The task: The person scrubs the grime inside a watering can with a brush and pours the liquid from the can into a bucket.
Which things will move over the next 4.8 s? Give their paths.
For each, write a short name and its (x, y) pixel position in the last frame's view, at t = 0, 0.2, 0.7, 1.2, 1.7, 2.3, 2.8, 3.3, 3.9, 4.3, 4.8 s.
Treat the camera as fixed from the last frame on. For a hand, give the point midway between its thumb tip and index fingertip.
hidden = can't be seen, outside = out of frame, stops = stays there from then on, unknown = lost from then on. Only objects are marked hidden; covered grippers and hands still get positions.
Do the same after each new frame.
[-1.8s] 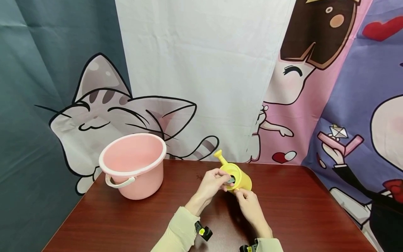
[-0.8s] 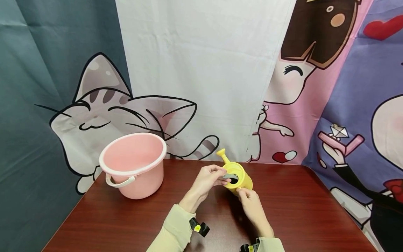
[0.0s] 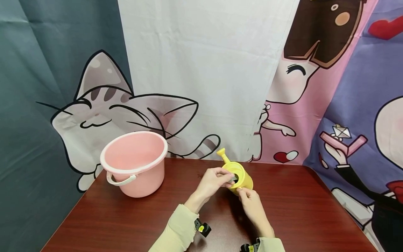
left hand: (233, 177) (235, 179) (232, 182) (233, 183) (231, 181) (229, 178) (230, 182) (230, 182) (228, 181) (229, 185) (232, 186)

